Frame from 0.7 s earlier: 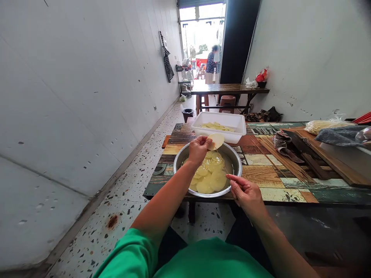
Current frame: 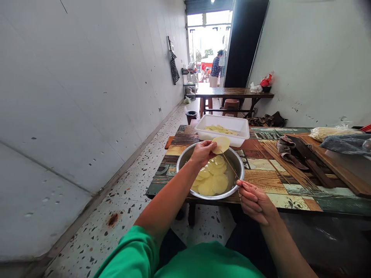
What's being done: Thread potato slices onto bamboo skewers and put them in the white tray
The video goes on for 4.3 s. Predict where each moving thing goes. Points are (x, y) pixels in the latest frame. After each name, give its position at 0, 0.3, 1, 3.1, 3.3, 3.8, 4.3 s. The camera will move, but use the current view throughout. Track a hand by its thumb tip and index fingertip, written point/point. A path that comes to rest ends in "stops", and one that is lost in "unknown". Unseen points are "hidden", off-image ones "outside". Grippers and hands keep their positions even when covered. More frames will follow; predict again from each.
bamboo skewer: (232, 169) (232, 169) (234, 168) (242, 162) (243, 161) (232, 178) (231, 177)
oval yellow potato slice: (220, 145) (221, 146) (226, 149) (244, 166) (244, 167) (236, 181) (234, 178)
left hand: (218, 142)/(214, 143) (219, 144)/(215, 145) (224, 145)/(219, 147) (220, 189)/(224, 182) (222, 172)/(221, 170) (209, 144)/(204, 144) (208, 143)/(206, 143)
right hand: (242, 184)/(234, 184) (241, 186)/(236, 182) (241, 181)/(236, 182) (252, 184)/(246, 187) (253, 185)/(249, 189) (245, 198)/(240, 202) (243, 195)/(237, 198)

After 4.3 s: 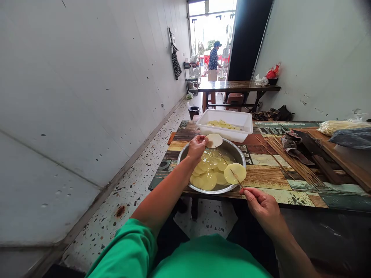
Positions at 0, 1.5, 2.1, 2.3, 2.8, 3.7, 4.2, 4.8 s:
bamboo skewer: (232, 172) (233, 167) (232, 169) (232, 172) (234, 169) (235, 168) (234, 161) (236, 151)
oval yellow potato slice: (235, 174) (235, 169) (235, 171) (234, 173) (237, 171) (237, 170) (237, 163) (242, 154)
pale angular potato slice: (213, 141) (215, 138) (217, 141) (216, 142) (217, 143) (221, 143) (229, 148) (235, 135)
left hand: (210, 138)/(207, 138) (212, 140)/(209, 139) (213, 137)/(209, 138) (212, 139)/(210, 138) (214, 142)/(212, 141) (218, 142)/(213, 142) (226, 145)/(222, 146) (242, 156)/(239, 154)
right hand: (244, 191)/(238, 193) (242, 186)/(235, 188) (243, 190)/(237, 190) (243, 192)/(237, 191) (245, 189)/(240, 189) (245, 187)/(241, 190) (244, 182)/(238, 182) (242, 174)/(235, 172)

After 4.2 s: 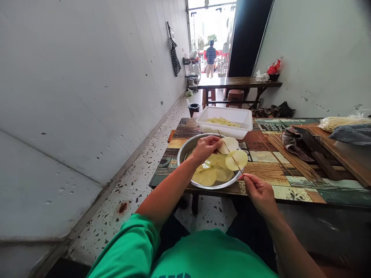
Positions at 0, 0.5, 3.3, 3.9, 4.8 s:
bamboo skewer: (233, 158) (235, 147) (218, 193) (225, 171) (238, 152)
oval yellow potato slice: (237, 160) (241, 150) hidden hidden hidden
pale angular potato slice: (228, 145) (234, 132) (231, 167) (222, 151) (244, 158)
left hand: (225, 142)/(221, 143) (240, 153)/(238, 151) (143, 151)/(143, 147) (220, 143)/(217, 145) (243, 152)/(240, 154)
right hand: (243, 178)/(237, 178) (241, 171)/(234, 168) (229, 153)/(231, 158) (234, 178)/(228, 174) (246, 175)/(240, 180)

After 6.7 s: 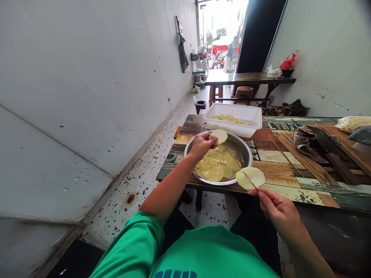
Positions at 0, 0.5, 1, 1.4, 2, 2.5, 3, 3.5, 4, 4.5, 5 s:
bamboo skewer: (242, 170) (243, 169) (242, 166) (242, 165) (240, 166) (241, 166) (246, 166) (248, 163) (250, 166) (249, 165) (247, 164)
pale angular potato slice: (250, 178) (250, 176) (247, 173) (248, 172) (244, 176) (249, 176) (256, 176) (260, 175) (258, 177) (258, 176) (254, 178)
round potato slice: (219, 137) (222, 136) (224, 138) (226, 137) (225, 137) (225, 137) (226, 134) (229, 136) (231, 139) (229, 137) (230, 135)
left hand: (220, 138)/(215, 139) (223, 140)/(219, 141) (225, 140)/(221, 142) (225, 137)/(223, 139) (223, 137)/(222, 138) (223, 136)/(221, 136) (225, 134)/(223, 135) (228, 134)/(226, 135) (228, 139)/(229, 137) (226, 136)/(227, 135) (229, 135)/(227, 136)
right hand: (256, 191)/(248, 194) (257, 189)/(251, 195) (253, 187)/(248, 190) (255, 186)/(251, 191) (252, 194)/(249, 188) (255, 193)/(250, 189) (265, 191)/(258, 194) (265, 188)/(262, 186) (264, 188)/(259, 190) (263, 190)/(260, 188) (260, 193)/(256, 196)

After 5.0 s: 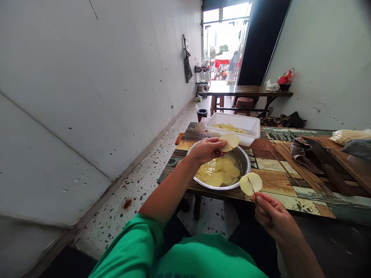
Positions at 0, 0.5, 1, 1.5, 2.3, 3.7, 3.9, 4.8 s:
bamboo skewer: (245, 171) (241, 169) (243, 170) (241, 174) (243, 171) (240, 166) (235, 170) (250, 178)
pale angular potato slice: (251, 184) (250, 181) (252, 182) (249, 186) (251, 183) (247, 178) (239, 180) (257, 201)
round potato slice: (229, 142) (225, 142) (227, 142) (227, 144) (230, 142) (226, 140) (226, 141) (242, 148)
left hand: (228, 143)/(226, 143) (222, 141)/(220, 142) (227, 142)/(223, 145) (227, 144)/(223, 147) (227, 141)/(223, 137) (224, 140)/(220, 139) (224, 137)/(220, 137) (237, 145)/(233, 144)
right hand: (257, 198)/(253, 202) (254, 195)/(251, 195) (257, 194)/(253, 196) (256, 199)/(253, 202) (257, 197)/(253, 203) (252, 191)/(247, 198) (247, 193)/(239, 196) (242, 169)/(236, 172)

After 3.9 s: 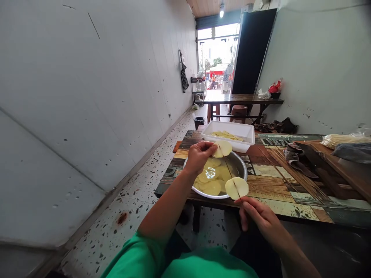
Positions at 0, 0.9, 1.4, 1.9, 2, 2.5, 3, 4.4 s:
bamboo skewer: (232, 178) (245, 185) (243, 190) (237, 180) (239, 180) (242, 185) (242, 184) (235, 164)
pale angular potato slice: (237, 188) (253, 208) (241, 188) (238, 184) (242, 187) (244, 190) (246, 188) (241, 170)
round potato slice: (221, 149) (236, 156) (229, 157) (223, 156) (225, 158) (232, 167) (234, 168) (230, 152)
left hand: (220, 146)/(215, 146) (232, 153)/(228, 152) (226, 156)/(221, 155) (222, 155)/(215, 154) (225, 158)/(217, 156) (233, 168)/(221, 167) (235, 171)/(225, 170) (241, 160)/(241, 166)
right hand: (245, 201)/(237, 204) (237, 176)/(232, 179) (251, 175)/(243, 169) (249, 200)/(240, 204) (251, 198)/(243, 206) (253, 205)/(243, 205) (253, 199)/(245, 208) (242, 180)/(235, 186)

